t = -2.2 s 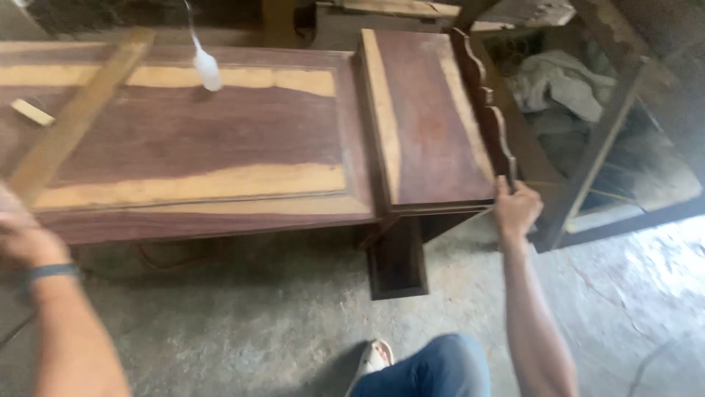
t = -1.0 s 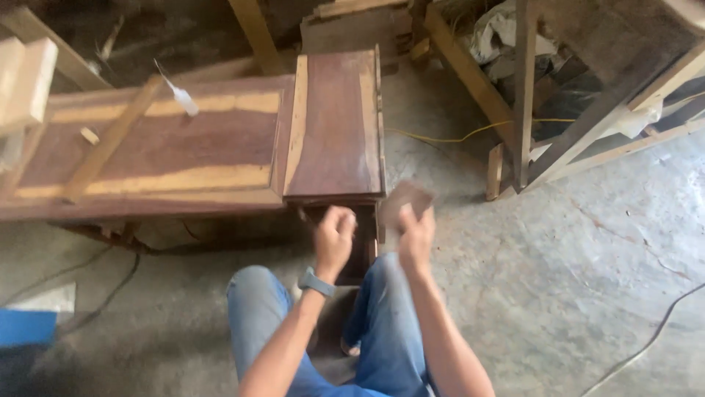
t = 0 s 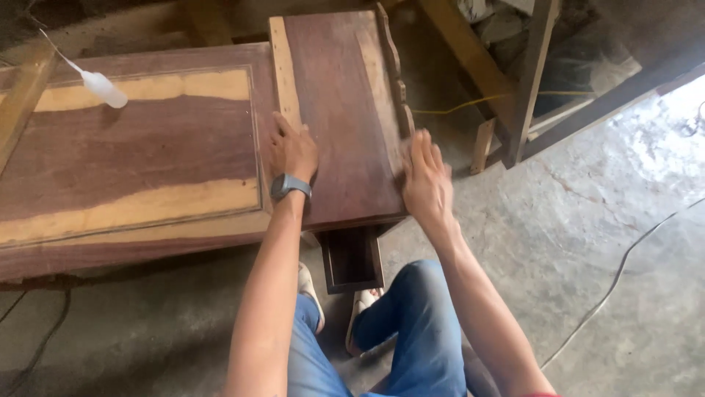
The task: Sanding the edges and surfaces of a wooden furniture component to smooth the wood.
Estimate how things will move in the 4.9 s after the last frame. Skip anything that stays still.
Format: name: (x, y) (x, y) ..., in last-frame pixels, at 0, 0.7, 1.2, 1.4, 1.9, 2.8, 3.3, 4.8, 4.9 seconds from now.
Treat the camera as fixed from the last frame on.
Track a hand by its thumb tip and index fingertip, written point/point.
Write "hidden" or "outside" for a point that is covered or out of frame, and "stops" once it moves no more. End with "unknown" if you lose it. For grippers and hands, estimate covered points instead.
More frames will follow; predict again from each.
brown sandpaper piece: hidden (407, 142) (403, 112) (405, 99) (398, 102) (397, 77) (391, 47) (391, 33) (393, 45)
left hand: (301, 126)/(273, 113) (306, 126)/(275, 115) (309, 127)/(274, 115) (308, 127)/(276, 115) (305, 127)/(276, 115) (308, 124)/(276, 111) (298, 87)/(276, 66) (292, 86)/(274, 65) (291, 85)/(273, 64)
right hand: (406, 164)/(417, 136) (412, 168)/(400, 131) (409, 125)/(403, 104) (413, 112)/(406, 94) (411, 117)/(402, 101) (401, 95)/(396, 66) (393, 54)/(394, 47) (392, 45)/(394, 19) (398, 56)/(400, 35)

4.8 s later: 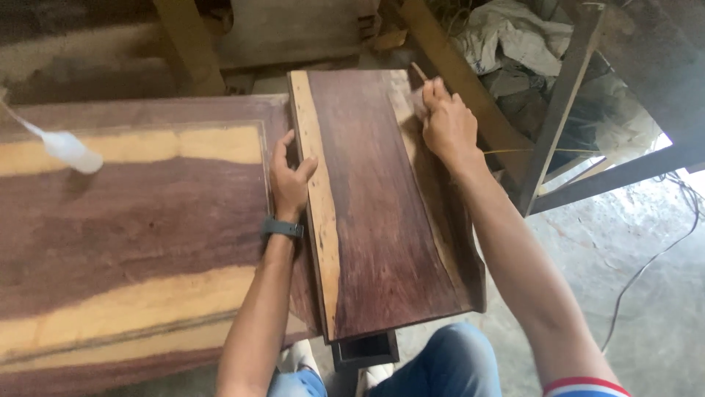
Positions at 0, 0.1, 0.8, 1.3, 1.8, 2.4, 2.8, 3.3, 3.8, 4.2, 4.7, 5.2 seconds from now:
brown sandpaper piece: (423, 99) (423, 110) (387, 108) (376, 87) (377, 93) (379, 101) (377, 94) (380, 85) (379, 107) (380, 107) (382, 86) (382, 81)
right hand: (424, 112)/(426, 84) (429, 122)/(430, 101) (383, 113)/(384, 103) (366, 91)/(379, 76) (426, 76)/(421, 86) (374, 110)/(378, 100) (367, 98)/(375, 83) (369, 91)/(380, 76) (369, 112)/(380, 97) (368, 112)/(378, 104) (371, 95)/(382, 85) (380, 103)/(391, 73)

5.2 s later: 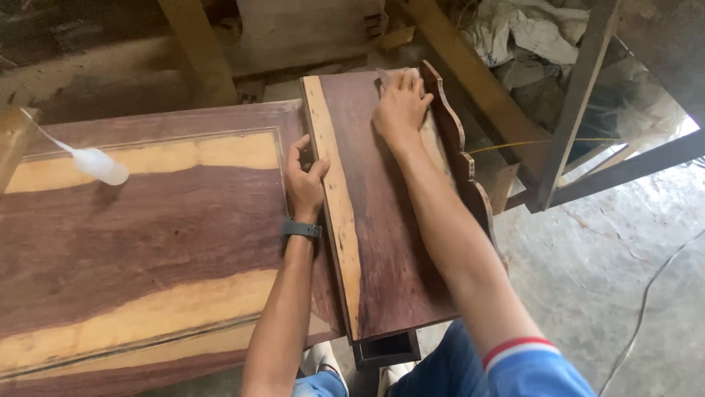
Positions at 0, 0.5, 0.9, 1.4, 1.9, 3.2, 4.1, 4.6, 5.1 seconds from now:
brown sandpaper piece: (392, 81) (396, 98) (394, 68) (392, 97) (389, 98) (385, 94) (396, 304) (363, 177) (371, 92)
left hand: (323, 161)/(309, 138) (323, 161)/(310, 138) (322, 160)/(309, 138) (325, 159)/(309, 134) (323, 158)/(307, 133) (321, 159)/(303, 133) (423, 303)/(406, 272) (371, 185)/(387, 163) (381, 108)/(393, 87)
right hand: (391, 102)/(400, 72) (394, 114)/(408, 83) (386, 75)/(410, 61) (379, 104)/(391, 90) (374, 99)/(387, 89) (373, 93)/(382, 96) (396, 285)/(381, 280) (520, 205)/(517, 199) (505, 194)/(500, 192)

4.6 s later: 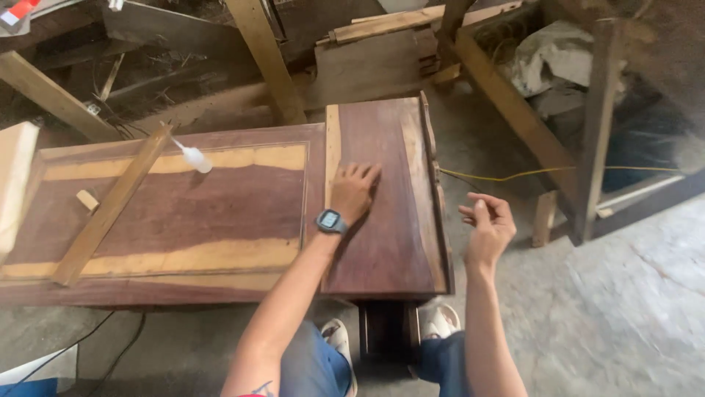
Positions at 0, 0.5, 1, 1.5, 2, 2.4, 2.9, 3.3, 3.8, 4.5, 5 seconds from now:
brown sandpaper piece: (361, 176) (382, 114) (390, 129) (403, 112) (398, 110) (403, 118) (408, 130) (412, 150) (410, 119) (408, 137) (408, 128)
left hand: (368, 183)/(381, 166) (390, 126)/(401, 111) (397, 140)/(408, 126) (401, 114)/(411, 116) (402, 122)/(415, 104) (404, 128)/(412, 114) (409, 143)/(418, 118) (421, 152)/(425, 138) (412, 131)/(420, 110) (408, 146)/(421, 126) (411, 137)/(419, 115)
right hand: (479, 203)/(476, 198) (477, 197)/(472, 195) (470, 197)/(460, 194) (459, 193)/(444, 196) (453, 195)/(441, 194) stops

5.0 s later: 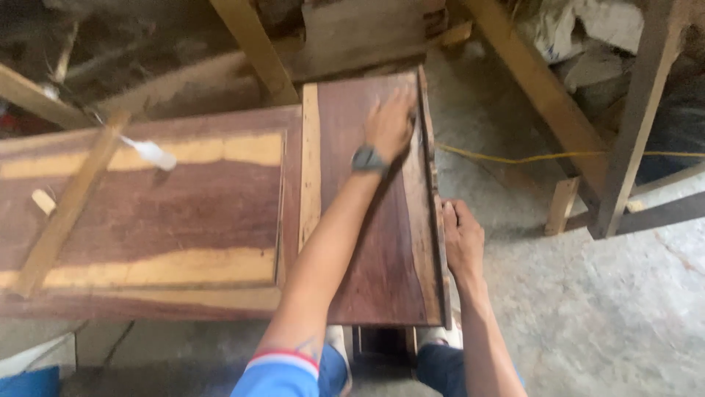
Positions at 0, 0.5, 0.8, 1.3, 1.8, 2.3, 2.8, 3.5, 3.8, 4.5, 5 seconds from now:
brown sandpaper piece: (401, 109) (401, 125) (404, 183) (399, 175) (393, 165) (401, 154) (396, 154) (396, 153) (384, 274) (270, 267) (220, 189)
left hand: (405, 119)/(414, 92) (421, 137)/(417, 101) (417, 199)/(419, 170) (416, 176)/(422, 153) (414, 169)/(423, 150) (418, 151)/(424, 134) (422, 155)/(426, 137) (425, 148)/(427, 127) (407, 269)/(419, 263) (267, 230)/(259, 217) (246, 186)/(240, 178)
right hand: (450, 205)/(439, 203) (448, 205)/(437, 203) (449, 203)/(441, 200) (448, 204)/(438, 201) (447, 203)/(436, 202) (449, 203)/(438, 204) (449, 202)/(437, 202) (447, 204)/(438, 203) (461, 238)/(448, 219) (432, 282)/(443, 238) unknown

